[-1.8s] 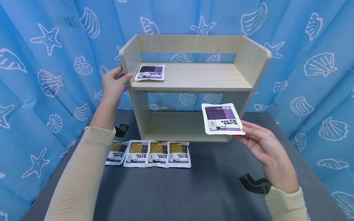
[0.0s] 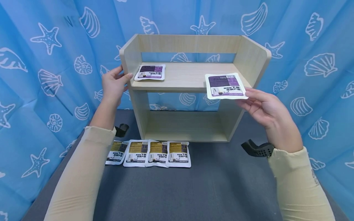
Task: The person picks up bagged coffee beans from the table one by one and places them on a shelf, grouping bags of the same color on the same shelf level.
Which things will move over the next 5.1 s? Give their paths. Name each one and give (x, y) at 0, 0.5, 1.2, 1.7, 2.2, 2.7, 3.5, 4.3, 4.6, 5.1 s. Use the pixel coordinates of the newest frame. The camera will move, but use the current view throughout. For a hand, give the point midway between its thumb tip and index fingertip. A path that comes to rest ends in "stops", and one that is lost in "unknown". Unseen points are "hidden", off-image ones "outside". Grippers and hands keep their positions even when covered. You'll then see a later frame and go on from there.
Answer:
purple-label coffee bag: (226, 86) (224, 79) (219, 74) (216, 72) (215, 71) (215, 72) stops
right hand: (247, 89) (243, 81) (239, 74) (235, 71) (233, 70) (235, 73) (242, 71) (262, 83) (264, 91) (258, 98)

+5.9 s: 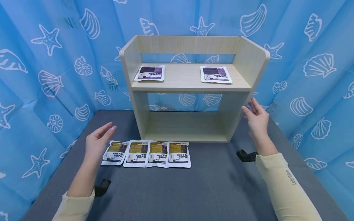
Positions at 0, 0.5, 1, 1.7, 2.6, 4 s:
left hand: (116, 124) (112, 134) (106, 140) (102, 148) (103, 158) (103, 159)

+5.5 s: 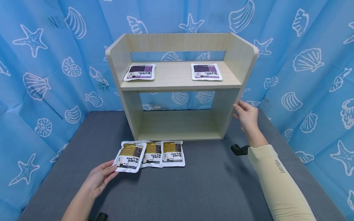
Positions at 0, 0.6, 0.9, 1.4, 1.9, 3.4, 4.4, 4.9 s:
yellow-label coffee bag: (130, 157) (136, 154) (140, 152) (147, 151) (152, 148) (173, 143) (181, 138) (185, 136)
left hand: (118, 164) (125, 160) (130, 159) (137, 157) (142, 154) (165, 148) (175, 143) (180, 140)

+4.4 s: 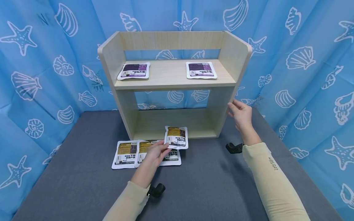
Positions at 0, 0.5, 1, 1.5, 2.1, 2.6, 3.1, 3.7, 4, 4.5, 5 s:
yellow-label coffee bag: (176, 137) (181, 135) (187, 132) (192, 130) (196, 127) (199, 125) (203, 126) stops
left hand: (170, 142) (176, 139) (182, 135) (187, 133) (193, 130) (195, 130) (198, 132) (198, 134) (196, 134) (193, 133) (191, 134)

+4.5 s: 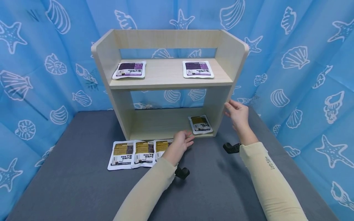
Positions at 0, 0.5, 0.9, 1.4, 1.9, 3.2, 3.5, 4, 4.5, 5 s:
left hand: (190, 132) (188, 133) (183, 136) (179, 141) (174, 144) (154, 148) (149, 147) (139, 149) (131, 150) (124, 150)

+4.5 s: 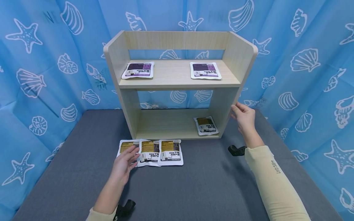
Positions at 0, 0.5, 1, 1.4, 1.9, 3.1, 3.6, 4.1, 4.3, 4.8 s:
yellow-label coffee bag: (128, 149) (128, 149) (128, 149) (128, 149) (128, 149) (127, 153) (122, 151) (128, 149) (132, 149) (145, 145)
left hand: (137, 149) (130, 149) (122, 149) (118, 152) (118, 153) (121, 154) (115, 152) (120, 151) (125, 150) (138, 146)

